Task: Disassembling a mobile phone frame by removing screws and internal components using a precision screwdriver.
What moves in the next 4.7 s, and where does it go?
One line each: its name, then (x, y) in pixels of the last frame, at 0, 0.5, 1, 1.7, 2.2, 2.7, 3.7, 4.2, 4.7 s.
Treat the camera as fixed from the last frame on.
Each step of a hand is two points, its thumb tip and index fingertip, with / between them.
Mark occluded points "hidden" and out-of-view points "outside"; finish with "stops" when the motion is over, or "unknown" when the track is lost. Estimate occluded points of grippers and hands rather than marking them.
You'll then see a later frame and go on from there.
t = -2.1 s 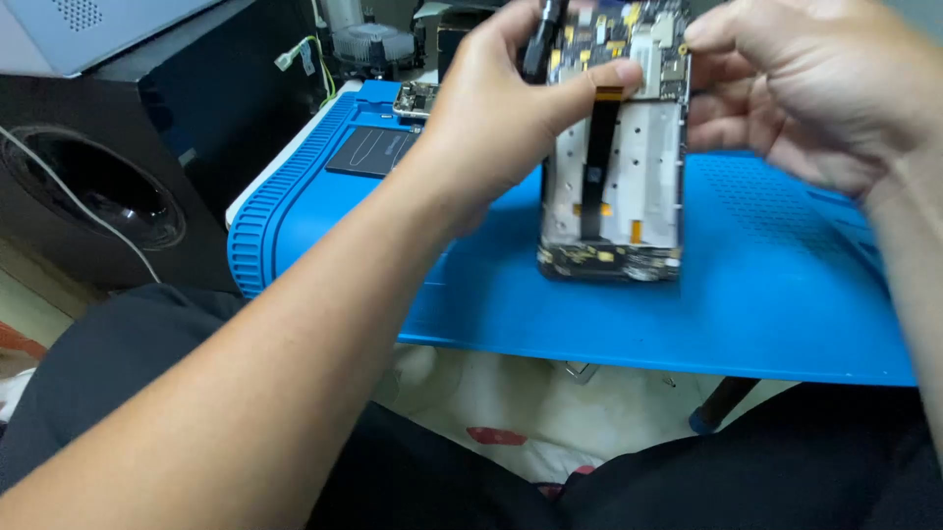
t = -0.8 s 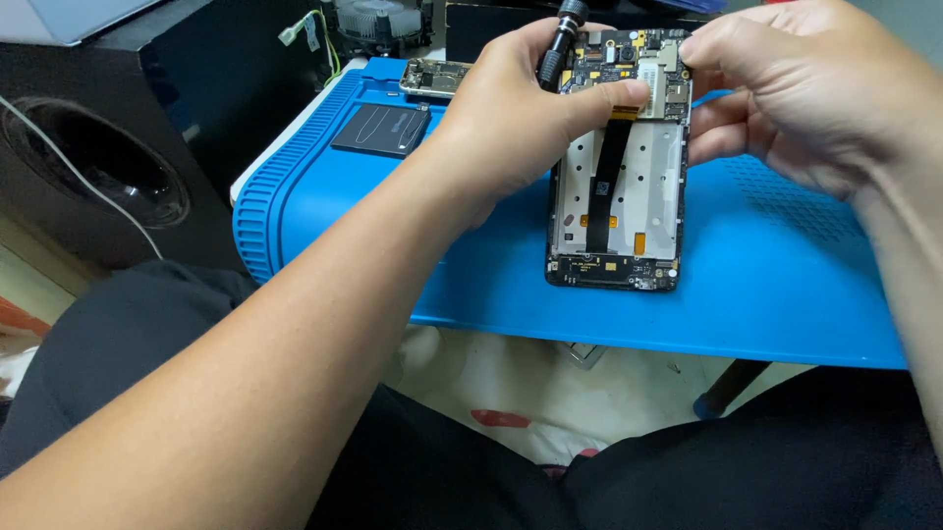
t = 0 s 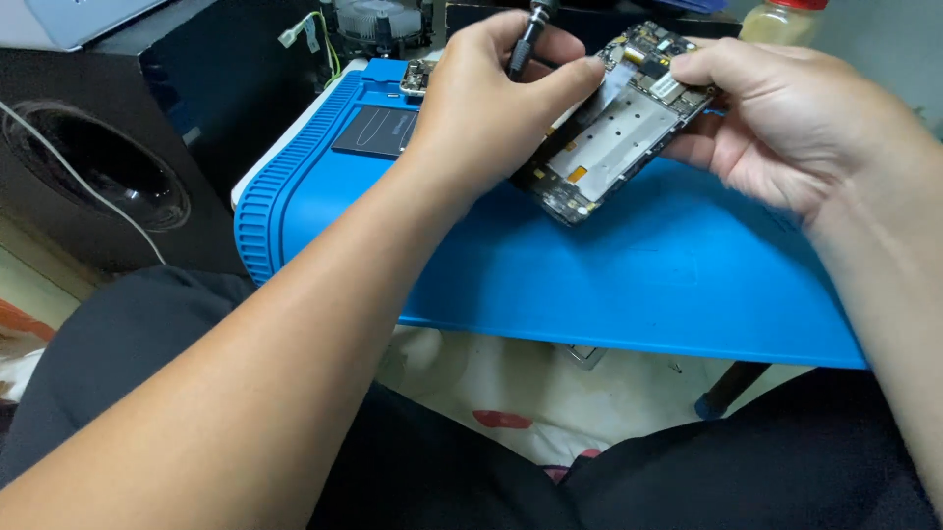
opened smartphone frame with circuit boards: (619, 125) (639, 101) (634, 105) (636, 107) (636, 117) (641, 130) (644, 126) (635, 125) (632, 119)
black precision screwdriver: (528, 41) (578, 39) (590, 58) (588, 63) (595, 69) (618, 68) (620, 65) (567, 49) (559, 58)
left hand: (598, 68)/(579, 64) (609, 80)/(590, 25) (610, 83)/(612, 51) (615, 82)/(612, 54) (623, 83)/(619, 61) (636, 89)/(617, 72) (645, 87)/(625, 50) (631, 86)/(581, 38) (622, 59)/(555, 105)
right hand: (672, 63)/(653, 63) (684, 77)/(662, 41) (686, 80)/(664, 56) (686, 73)/(665, 46) (667, 74)/(658, 49) (662, 82)/(660, 41) (670, 78)/(663, 49) (660, 80)/(672, 18) (630, 95)/(600, 71)

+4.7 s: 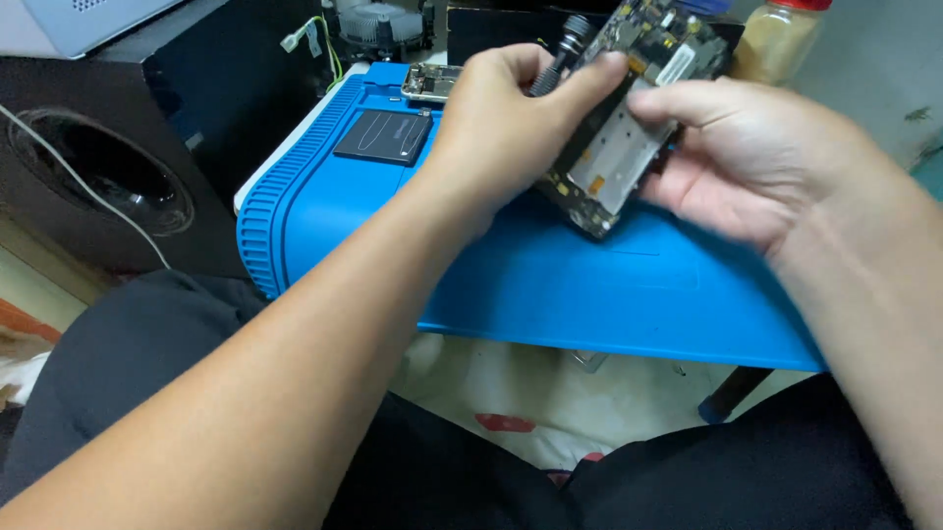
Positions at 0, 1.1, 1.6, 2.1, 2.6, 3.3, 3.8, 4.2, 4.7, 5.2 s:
opened smartphone frame with circuit boards: (631, 125) (650, 171) (621, 197) stops
black precision screwdriver: (557, 63) (441, 40) (455, 66) (452, 91) (474, 119) (522, 55) (499, 46) (536, 60) (539, 49) (490, 122)
small black speaker cover module: hidden (674, 112) (674, 112) (661, 112) (631, 29) (606, 93) (596, 85) (639, 96) (606, 111) (539, 175)
left hand: (621, 64)/(553, 110) outside outside/(471, 39) (470, 41)/(485, 56) (532, 38)/(572, 81) (617, 112)/(596, 34) (573, 75)/(568, 39) (622, 135)/(603, 39) (611, 162)/(596, 54) (547, 210)/(498, 166)
right hand: (629, 100)/(599, 76) (731, 153)/(729, 148) (711, 195)/(748, 215) (674, 111)/(679, 117) (640, 34)/(644, 5) (618, 86)/(612, 91) (618, 105)/(597, 47) (647, 72)/(639, 36) (613, 82)/(615, 29) (560, 221)/(551, 158)

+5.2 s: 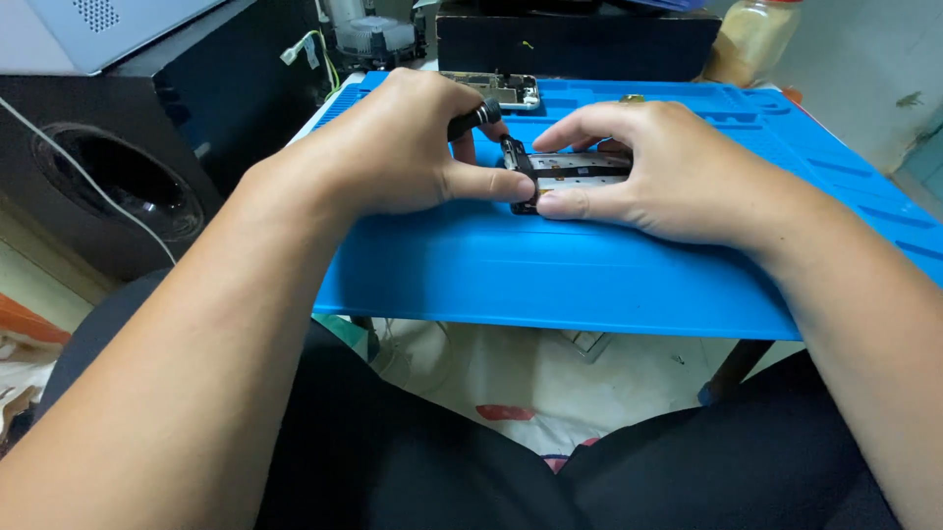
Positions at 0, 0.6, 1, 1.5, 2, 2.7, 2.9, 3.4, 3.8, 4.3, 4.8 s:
black precision screwdriver: (471, 119) (471, 139) (475, 146) (489, 141) (540, 20) (581, 42) (508, 20) (445, 91) (465, 104) (466, 108) (430, 76)
small black speaker cover module: (520, 166) (520, 176) (520, 182) (521, 174) (518, 187) stops
left hand: (529, 199)/(483, 161) (530, 209)/(487, 173) (529, 218)/(498, 131) (539, 207)/(500, 125) outside/(555, 6) (598, 24)/(591, 39) outside/(514, 12) (440, 68)/(449, 86) (467, 79)/(478, 92) (469, 85)/(481, 98) (433, 52)/(449, 66)
right hand: (542, 209)/(533, 152) (547, 211)/(537, 158) (543, 209)/(512, 167) (539, 210)/(520, 194) (518, 196)/(511, 175) (525, 181)/(516, 186) (525, 175)/(517, 186) (514, 167)/(516, 180) (516, 166)/(521, 183) (517, 164)/(521, 179) (513, 196)/(509, 176)

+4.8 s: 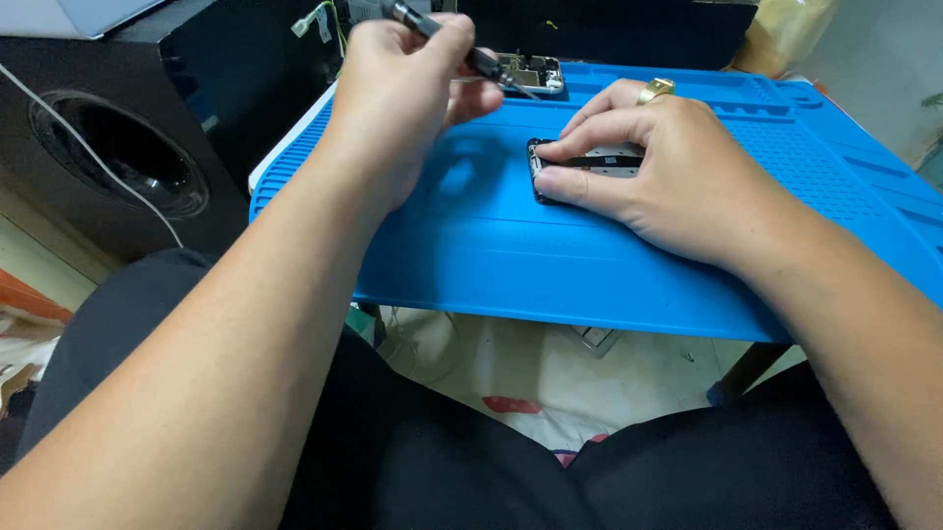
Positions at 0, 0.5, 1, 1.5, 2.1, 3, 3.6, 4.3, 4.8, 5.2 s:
black precision screwdriver: (460, 50) (487, 66) (486, 70) (488, 48) (512, 47) (579, 21) (567, 69) (584, 25) (579, 32) (579, 34)
left hand: (464, 24)/(480, 40) (497, 27)/(470, 62) (492, 36)/(469, 68) (505, 25)/outside (534, 31)/outside (581, 35)/outside (583, 22)/(556, 37) outside outside (574, 13)/outside
right hand: (542, 183)/(537, 162) (542, 195)/(533, 162) (540, 195)/(534, 162) (563, 205)/(546, 168) (560, 202)/(544, 168) (562, 198)/(546, 165) (560, 206)/(544, 168) (561, 202)/(544, 163) stops

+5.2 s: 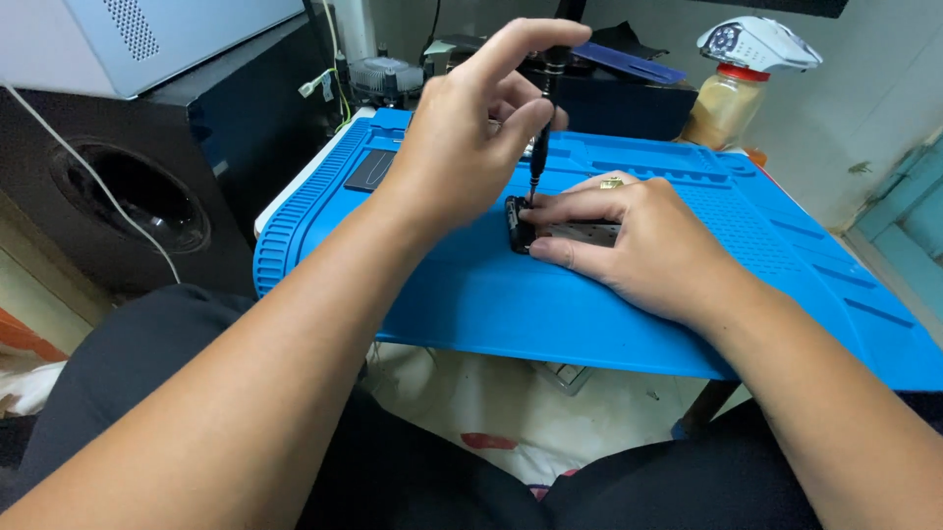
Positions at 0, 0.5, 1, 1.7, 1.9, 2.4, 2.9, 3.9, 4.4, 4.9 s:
black precision screwdriver: (545, 121) (546, 114) (536, 114) (544, 117) (543, 117) (539, 115) (527, 93) (518, 76) (505, 139) (510, 145)
left hand: (542, 104)/(579, 32) (538, 97)/(577, 31) (549, 115)/(561, 31) (542, 112)/(563, 30) (548, 113)/(564, 27) (552, 115)/(552, 28) (535, 76)/(503, 64) (508, 55)/(486, 14) (495, 122)/(462, 82) (501, 129)/(469, 89)
right hand: (535, 251)/(520, 218) (533, 252)/(519, 218) (532, 253)/(518, 218) (534, 251)/(519, 220) (534, 251)/(519, 217) (533, 251)/(520, 219) (529, 251)/(520, 214) (569, 191)/(581, 202) stops

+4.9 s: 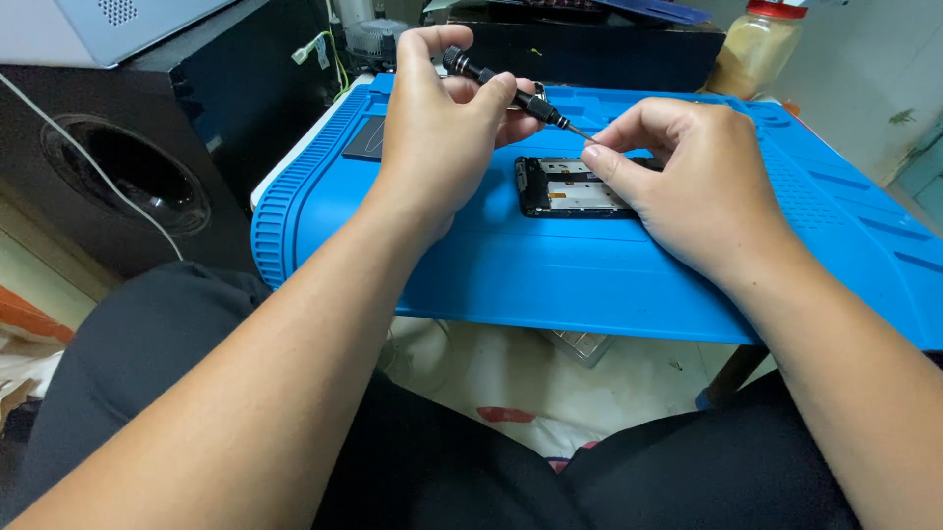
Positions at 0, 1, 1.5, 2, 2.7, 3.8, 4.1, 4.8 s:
black precision screwdriver: (519, 97) (522, 100) (525, 99) (500, 75) (523, 80) (522, 86) stops
left hand: (507, 79)/(472, 36) (513, 82)/(477, 37) (525, 79)/(485, 33) (494, 26)/(457, 45) (539, 61)/(516, 12) (522, 46)/outside (522, 46)/outside (521, 44)/(476, 29)
right hand: (588, 151)/(592, 155) (584, 154)/(596, 158) (585, 155)/(599, 160) (541, 212)/(546, 155) (538, 201)/(542, 166) (569, 175)/(580, 179) (570, 174)/(578, 177) (557, 186)/(568, 166)

